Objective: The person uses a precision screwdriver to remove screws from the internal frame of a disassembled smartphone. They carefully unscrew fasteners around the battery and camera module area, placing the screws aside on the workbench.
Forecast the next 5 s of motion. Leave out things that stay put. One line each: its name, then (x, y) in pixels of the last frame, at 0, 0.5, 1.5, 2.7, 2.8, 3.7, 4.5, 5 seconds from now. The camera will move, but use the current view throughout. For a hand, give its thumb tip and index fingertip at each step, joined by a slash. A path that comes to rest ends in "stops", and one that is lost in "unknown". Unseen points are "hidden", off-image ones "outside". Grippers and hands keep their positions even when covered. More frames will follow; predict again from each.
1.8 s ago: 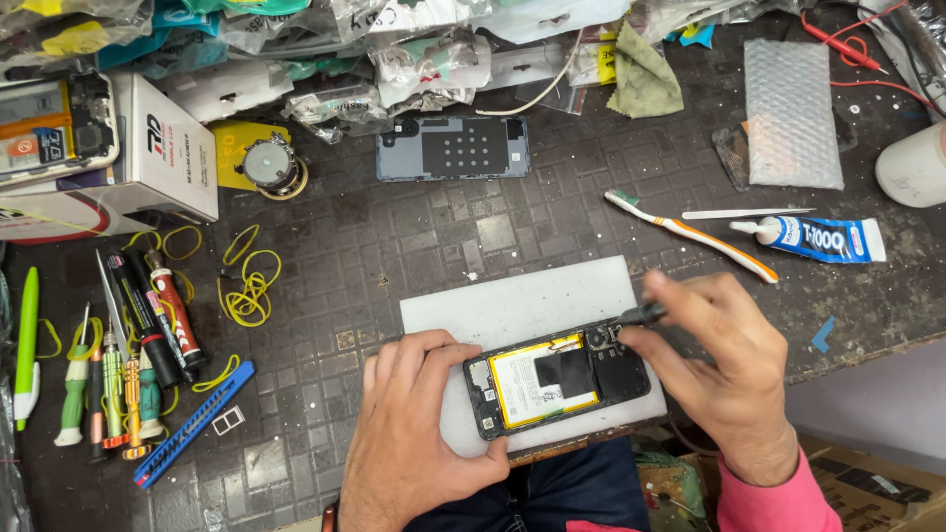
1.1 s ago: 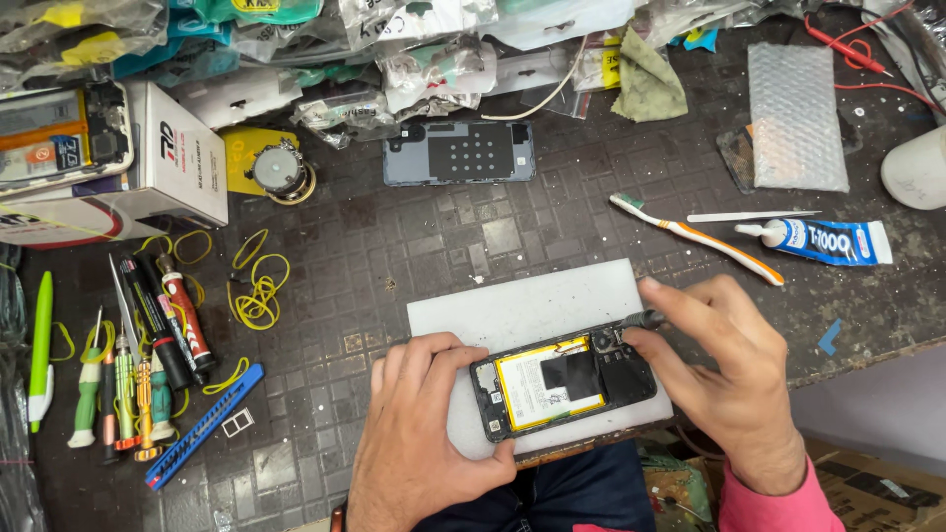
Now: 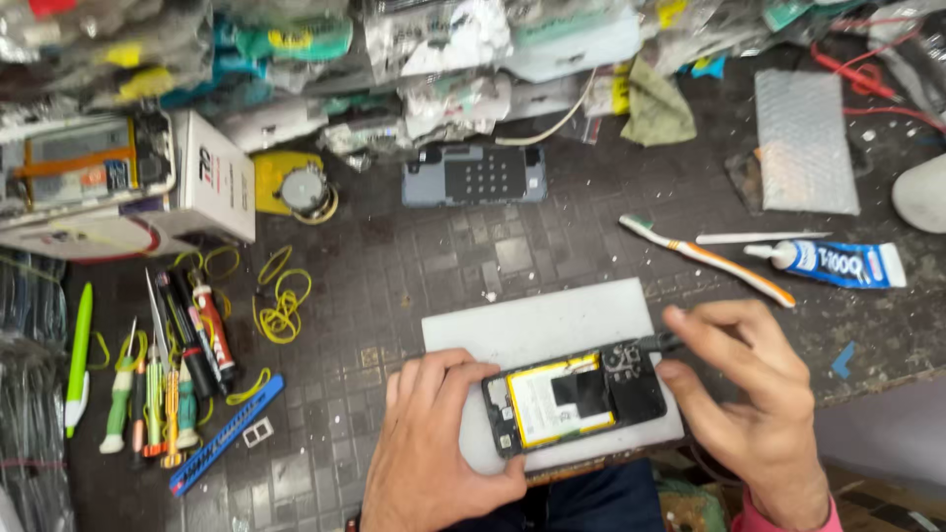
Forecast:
dark grey metal precision screwdriver: (658, 343) (648, 348) (654, 342) (648, 341) (649, 339) (560, 170) (654, 202) (685, 290)
right hand: (659, 359)/(672, 302) (656, 369)/(656, 321) (655, 367)/(671, 302) (638, 353)/(662, 305) (632, 350)/(663, 306) (548, 187)/(565, 125) (633, 220)/(684, 150) (661, 305)/(704, 238)

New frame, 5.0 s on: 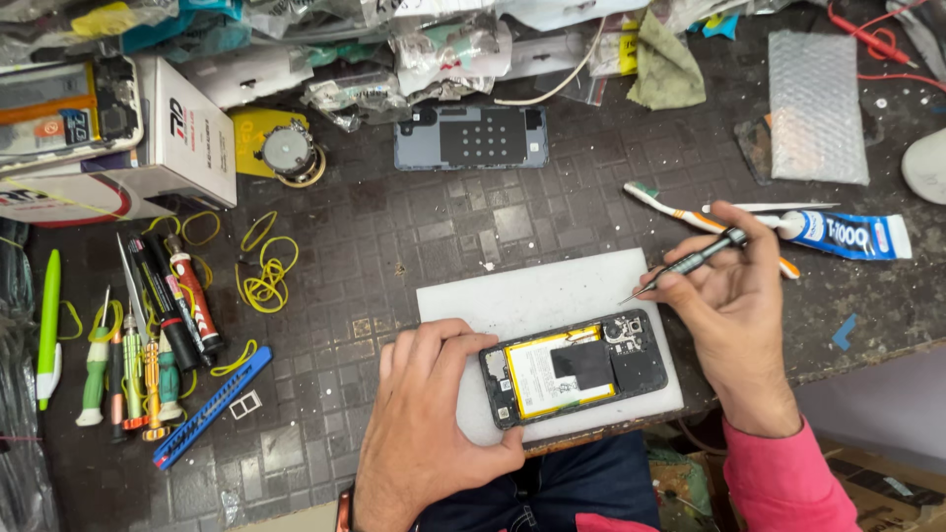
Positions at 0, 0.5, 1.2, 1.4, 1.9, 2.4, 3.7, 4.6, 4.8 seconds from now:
dark grey metal precision screwdriver: (690, 262) (697, 273) (550, 344) (549, 342) (550, 351) hidden hidden hidden hidden
right hand: (665, 277)/(713, 207) (666, 288)/(737, 218) (529, 376)/(569, 278) (527, 372)/(565, 277) (524, 381)/(569, 290) (506, 458)/(467, 441) (513, 438)/(486, 409) (513, 428)/(490, 400) (501, 428)/(486, 403)

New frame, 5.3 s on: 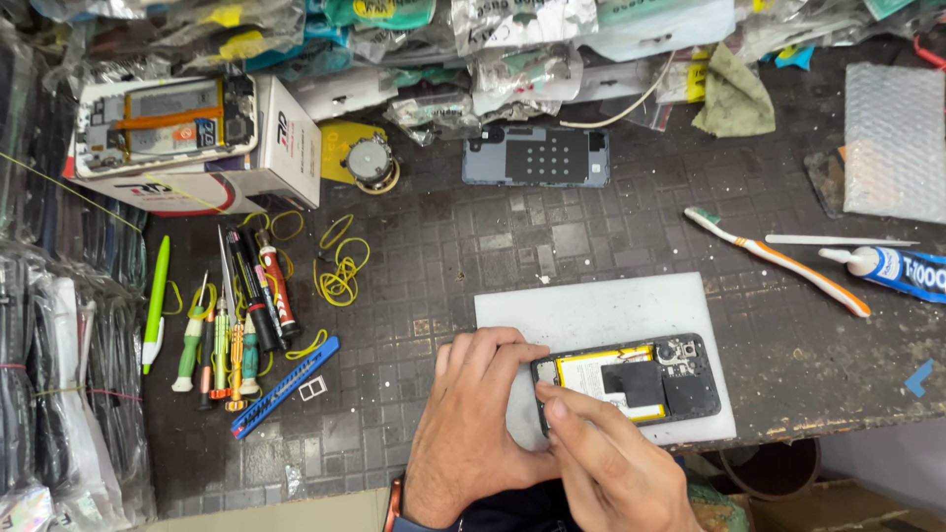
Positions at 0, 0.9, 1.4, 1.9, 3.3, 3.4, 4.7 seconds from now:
dark grey metal precision screwdriver: hidden (597, 236) (547, 190) (542, 195) (671, 184) (667, 234) (603, 338)
right hand: (551, 433)/(555, 401) (589, 265)/(623, 166) (544, 205)/(545, 141) (539, 212)/(531, 158) (653, 204)/(719, 125) (649, 255)/(708, 179) (582, 356)/(625, 295)

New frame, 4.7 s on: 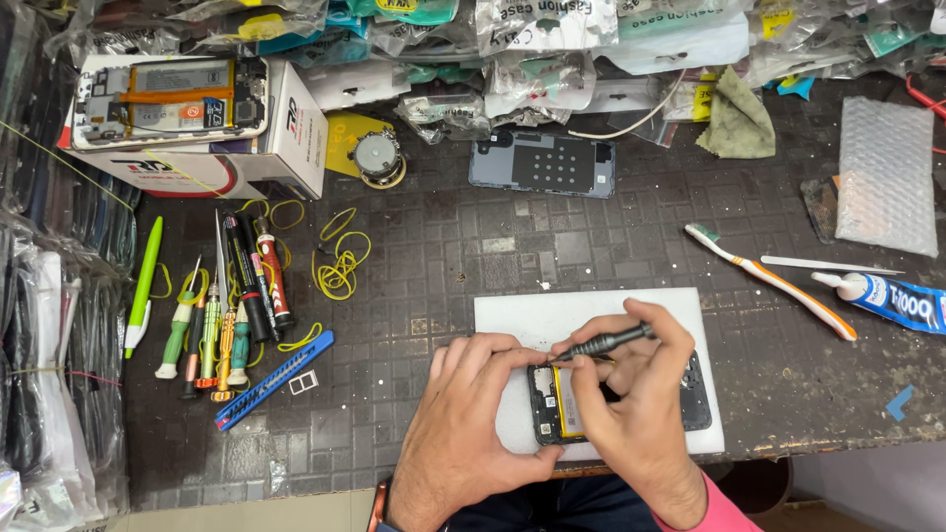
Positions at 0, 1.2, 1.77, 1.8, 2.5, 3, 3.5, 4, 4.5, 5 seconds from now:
right hand: (580, 360)/(627, 302) (564, 402)/(516, 359) (552, 390)/(518, 335) (548, 387)/(519, 332) (554, 393)/(527, 342) (548, 402)/(498, 367) (542, 392)/(526, 344) (556, 396)/(523, 354) (553, 400)/(521, 358) (543, 388)/(525, 349)

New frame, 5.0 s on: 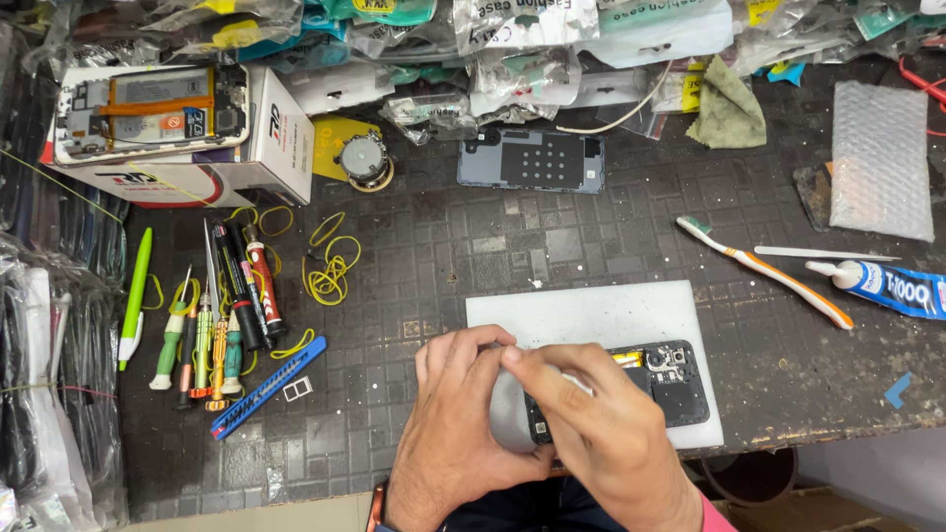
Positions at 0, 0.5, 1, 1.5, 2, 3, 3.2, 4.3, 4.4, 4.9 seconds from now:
dark grey metal precision screwdriver: hidden hidden hidden hidden (557, 207) (518, 196) (516, 196) (574, 148) (576, 147) (600, 268)
right hand: (533, 385)/(512, 348) (538, 385)/(513, 339) (538, 374)/(533, 324) (535, 373)/(535, 320) (556, 215)/(571, 176) (518, 208)/(520, 178) (515, 211)/(514, 180) (569, 162)/(589, 112) (574, 155)/(599, 103) (646, 288)/(711, 208)

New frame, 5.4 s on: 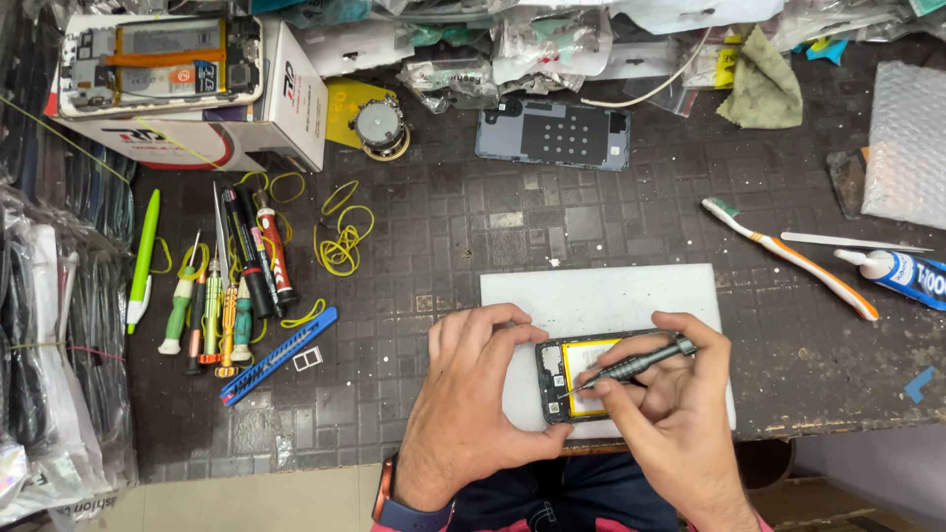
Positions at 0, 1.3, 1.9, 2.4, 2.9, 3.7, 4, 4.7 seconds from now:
dark grey metal precision screwdriver: (636, 364) (625, 364) (622, 387) hidden hidden hidden hidden hidden
right hand: (606, 385)/(657, 315) (597, 383)/(643, 315) (593, 404)/(649, 347) (564, 440)/(527, 416) (563, 432)/(534, 385) (557, 441)/(538, 394) (572, 425)/(538, 388) (544, 408)/(560, 378)

